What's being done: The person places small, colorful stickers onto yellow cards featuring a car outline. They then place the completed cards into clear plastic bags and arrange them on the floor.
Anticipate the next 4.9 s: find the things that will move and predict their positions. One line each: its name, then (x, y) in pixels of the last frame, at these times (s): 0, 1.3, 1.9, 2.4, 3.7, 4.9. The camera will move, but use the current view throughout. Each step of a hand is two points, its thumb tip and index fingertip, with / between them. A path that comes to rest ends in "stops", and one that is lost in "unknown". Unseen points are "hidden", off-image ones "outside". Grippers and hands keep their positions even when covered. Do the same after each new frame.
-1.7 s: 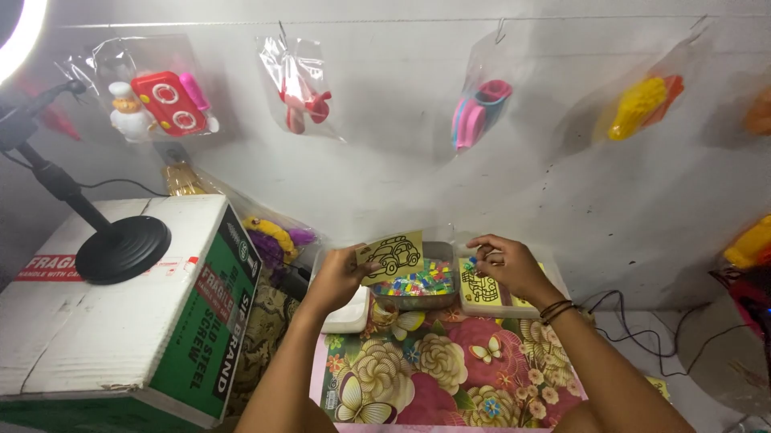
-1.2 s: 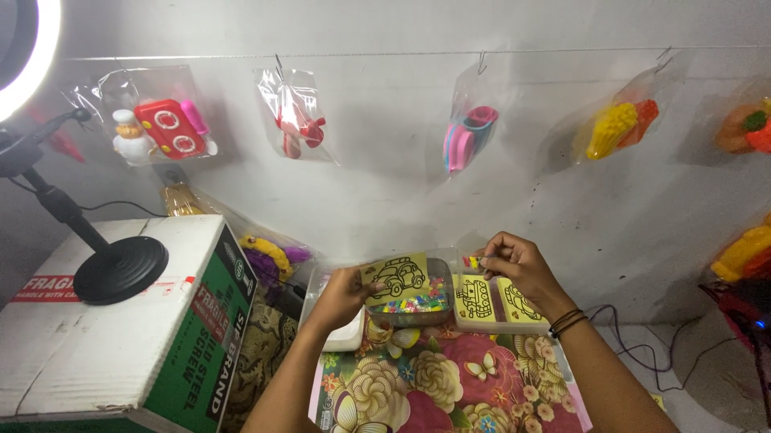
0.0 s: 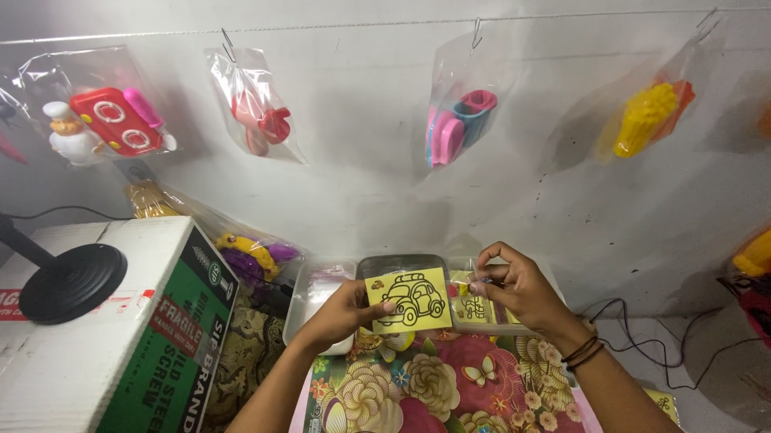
yellow car card in clear plastic bag: (408, 301) (432, 332) (431, 331) (434, 331) (429, 335) (423, 338)
strip of small colorful stickers: (463, 287) (429, 311) (428, 307) (425, 306) (419, 310) (417, 314)
left hand: (386, 307)/(382, 308) (421, 324)/(430, 317) (420, 326)/(427, 324) (420, 322)/(378, 336) (413, 323)/(388, 340) (417, 326)/(380, 345)
right hand: (472, 286)/(478, 266) (437, 310)/(455, 316) (445, 315)/(442, 316) (447, 311)/(447, 316) (442, 310)/(442, 316) (439, 314)/(433, 315)

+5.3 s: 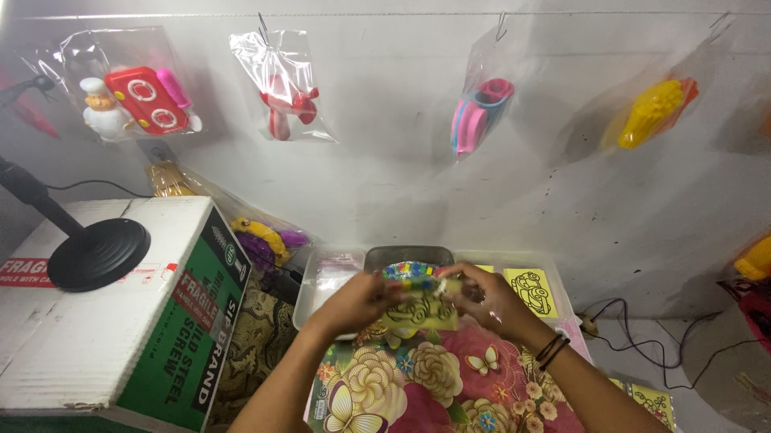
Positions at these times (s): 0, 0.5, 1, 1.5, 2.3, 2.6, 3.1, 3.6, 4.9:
yellow car card in clear plastic bag: (420, 308) (391, 268) (396, 275) (396, 275) (397, 277) (396, 277) (396, 279) (395, 275) (402, 276)
strip of small colorful stickers: (413, 285) (379, 254) (387, 262) stops
left hand: (415, 300)/(386, 323) (372, 280)/(353, 292) (384, 276)/(355, 294) (386, 284)/(361, 299) (387, 285)/(359, 300) (386, 284)/(358, 298) (386, 286)/(358, 299) (381, 285)/(363, 292) (388, 284)/(362, 296)
right hand: (447, 302)/(437, 280) (460, 349)/(462, 345) (408, 350)/(378, 311) (409, 346)/(381, 320) (399, 351)/(382, 322) (395, 344)/(379, 319) (389, 329)/(385, 326) (428, 326)/(425, 323) (476, 349)/(478, 349)

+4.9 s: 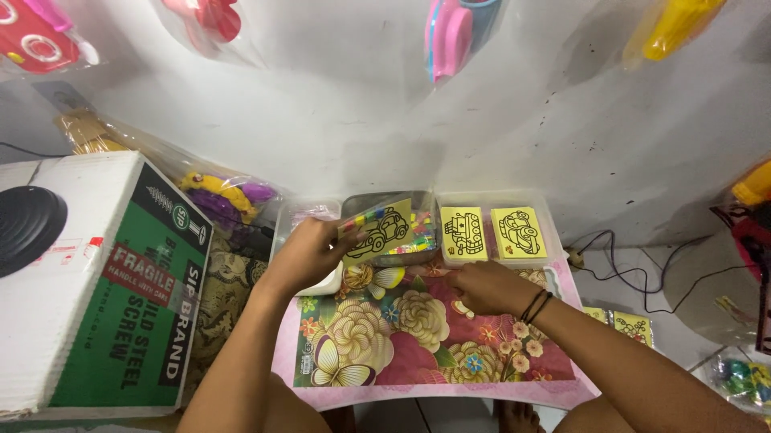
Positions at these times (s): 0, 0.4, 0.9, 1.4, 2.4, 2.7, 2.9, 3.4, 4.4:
yellow car card in clear plastic bag: (379, 230) (380, 231) (377, 230) (376, 231) (378, 233) (378, 234) (379, 235) (376, 234) (398, 252)
strip of small colorful stickers: (365, 219) (368, 219) (369, 217) (368, 218) (369, 220) (369, 220) (368, 221) (367, 219) (380, 231)
left hand: (364, 240)/(336, 255) (363, 241)/(339, 254) (363, 240)/(335, 254) (364, 239)/(334, 256) (363, 240)/(334, 256) (364, 241)/(335, 257) (364, 243)/(336, 257) (360, 240)/(333, 255) (377, 250)/(351, 272)
right hand: (464, 298)/(466, 297) (461, 304)/(462, 300) (455, 313)/(458, 308) (457, 308)/(455, 308) (445, 318)/(451, 315) (447, 319)/(450, 317) (441, 316)/(446, 313) (451, 306)/(434, 296) (500, 236)/(492, 232)

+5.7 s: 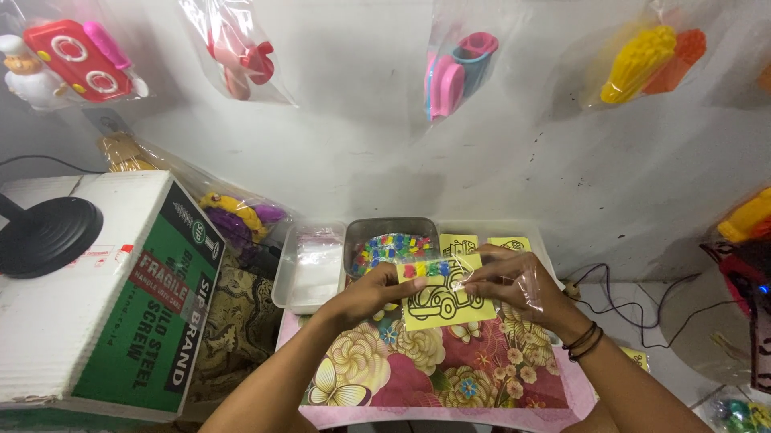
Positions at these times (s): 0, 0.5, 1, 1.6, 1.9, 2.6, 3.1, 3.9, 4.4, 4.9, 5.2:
yellow car card in clear plastic bag: (443, 292) (442, 293) (439, 288) (441, 282) (441, 283) (442, 279) (443, 284) (441, 276) (430, 248) (460, 261) (455, 288)
strip of small colorful stickers: (426, 269) (425, 273) (423, 268) (427, 260) (428, 261) (429, 261) (425, 264) (424, 266) (411, 246) (455, 270) (451, 300)
left hand: (415, 282)/(410, 300) (441, 300)/(439, 299) (440, 290)/(440, 294) (433, 292)/(438, 286) (432, 292)/(437, 285) (429, 289)/(434, 285) (433, 293)/(438, 289) (430, 285)/(434, 283) (428, 262)/(425, 262) (432, 304)/(422, 273) (432, 301)/(429, 258)
right hand: (469, 287)/(467, 284) (465, 297)/(457, 287) (471, 289)/(465, 281) (465, 291)/(463, 284) (466, 294)/(464, 286) (471, 289)/(463, 287) (470, 286)/(444, 265) (506, 288)/(465, 247) (460, 271)/(445, 277) (479, 259)/(476, 268) (477, 279)/(481, 295)

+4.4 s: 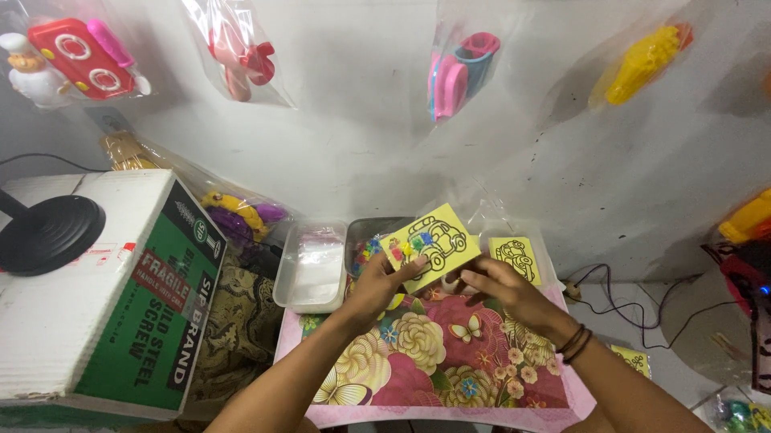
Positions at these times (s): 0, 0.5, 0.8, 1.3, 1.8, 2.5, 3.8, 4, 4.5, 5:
yellow car card in clear plastic bag: (430, 248) (460, 260) (456, 288) (440, 279) (438, 273) (428, 277) (444, 285) stops
strip of small colorful stickers: (412, 245) (455, 270) (452, 300) (438, 293) (438, 288) (425, 286) (440, 300) stops
left hand: (428, 261)/(426, 262) (433, 303)/(423, 273) (433, 300)/(430, 258) (433, 291)/(433, 256) (435, 290)/(434, 256) (426, 285)/(416, 245) (428, 302)/(443, 253) (427, 305)/(442, 260) (426, 301)/(447, 252) (428, 299)/(444, 258)
right hand: (461, 271)/(445, 277) (479, 259)/(477, 268) (477, 279)/(482, 294) (457, 289)/(453, 276) (454, 291)/(455, 259) (464, 297)/(455, 257) (452, 291)/(449, 241) (459, 289)/(452, 238) (457, 287)/(453, 235) (452, 288)/(453, 239)

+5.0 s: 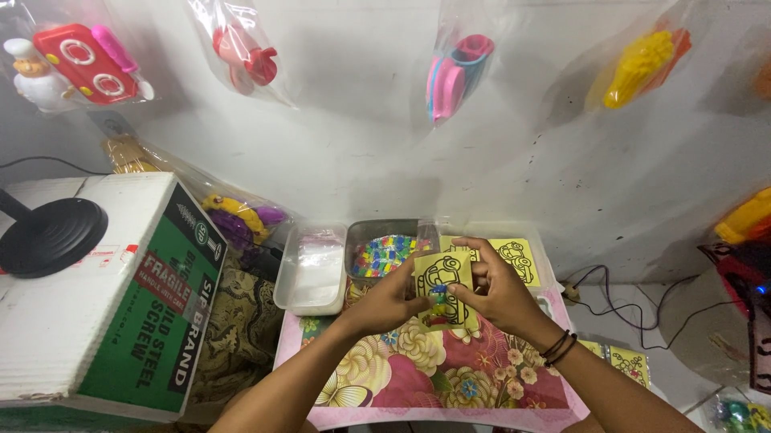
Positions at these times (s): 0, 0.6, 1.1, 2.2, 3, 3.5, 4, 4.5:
left hand: (427, 300)/(442, 259) (430, 280)/(438, 252) (423, 278)/(431, 251) (415, 261)/(416, 231) (409, 259)/(417, 249) (402, 269)/(412, 262) (416, 276)/(415, 287) (416, 274)/(410, 292)
right hand: (450, 289)/(451, 240) (468, 270)/(467, 231) (469, 270)/(472, 231) (476, 273)/(489, 214) (466, 272)/(459, 249) (466, 268)/(462, 260) (469, 266)/(459, 258) (472, 272)/(473, 232)

